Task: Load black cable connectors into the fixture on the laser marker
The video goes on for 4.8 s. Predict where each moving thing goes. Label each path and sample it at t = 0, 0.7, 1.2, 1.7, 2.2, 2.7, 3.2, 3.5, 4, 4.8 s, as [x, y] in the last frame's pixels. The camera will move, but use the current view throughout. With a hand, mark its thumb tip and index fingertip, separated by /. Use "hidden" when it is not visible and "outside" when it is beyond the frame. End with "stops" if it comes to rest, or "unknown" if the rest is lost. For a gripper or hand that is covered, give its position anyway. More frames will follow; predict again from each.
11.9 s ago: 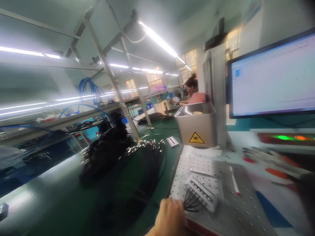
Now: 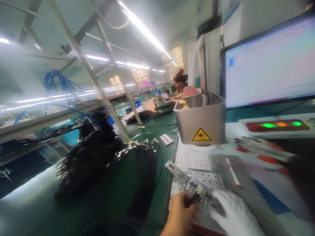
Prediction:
bunch of black cables with metal connectors: [192, 199] [197, 201] [199, 201] [200, 202] [200, 201] [201, 200] [197, 201] [195, 198] [196, 198] [193, 199]
left hand: [194, 207]/[190, 206] [202, 211]/[195, 209] [203, 213]/[198, 213] [206, 215]/[199, 213] [204, 213]/[199, 212] [207, 216]/[202, 213] [196, 199]/[194, 204] [195, 202]/[192, 205] [197, 205]/[195, 207] [195, 199]/[191, 206]
right hand: [215, 200]/[214, 194] [215, 210]/[215, 202] [226, 210]/[210, 200] [229, 209]/[211, 201] [226, 209]/[208, 201] [223, 211]/[212, 205] [219, 211]/[214, 189] [227, 206]/[207, 199] [210, 205]/[212, 181] [212, 202]/[207, 195]

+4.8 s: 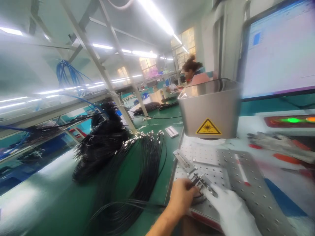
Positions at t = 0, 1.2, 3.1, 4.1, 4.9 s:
metal fixture with hinged lid: [201, 184] [201, 183] hidden [198, 180] [198, 178]
left hand: [197, 190]/[193, 195] [196, 194]/[192, 193] [194, 190]/[189, 190] [188, 183]/[184, 187] [188, 179]/[187, 181]
right hand: [215, 194]/[210, 187] [216, 194]/[203, 184] unknown

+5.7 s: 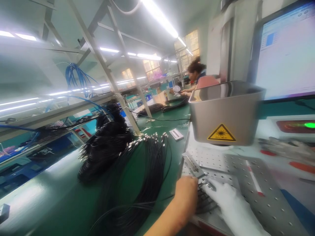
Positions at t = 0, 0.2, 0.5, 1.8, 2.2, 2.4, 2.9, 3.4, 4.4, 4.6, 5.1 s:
bunch of black cables with metal connectors: [202, 199] [202, 199] [202, 201] [196, 201] [196, 201] [200, 202] [201, 199] [194, 196] [195, 198] stops
metal fixture with hinged lid: [206, 184] [206, 184] [207, 186] [214, 191] [219, 194] [214, 194] stops
left hand: [189, 192]/[194, 190] [191, 191]/[195, 190] [193, 187]/[196, 191] [195, 161]/[188, 155] [211, 176]/[205, 159] [199, 224]/[191, 186] [194, 208]/[193, 195] [215, 220]/[214, 217] [186, 152]/[185, 153] [187, 160]/[187, 159] [190, 182]/[191, 185]
right hand: [208, 183]/[210, 178] [214, 190]/[206, 181] [217, 192]/[204, 185] [223, 211]/[227, 200] [222, 213]/[235, 197] [220, 214]/[231, 198] [225, 211]/[218, 204] [239, 205]/[230, 191] [224, 195]/[225, 201] [215, 197]/[225, 190] [249, 212]/[225, 195]

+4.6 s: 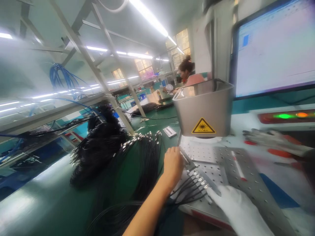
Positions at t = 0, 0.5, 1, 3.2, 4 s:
left hand: [179, 156]/[179, 155] [183, 176]/[184, 179] [211, 209]/[210, 198] [210, 207]/[208, 198] [208, 204]/[206, 194]
right hand: [205, 187]/[214, 180] [233, 197]/[213, 184] [221, 187]/[217, 184] unknown

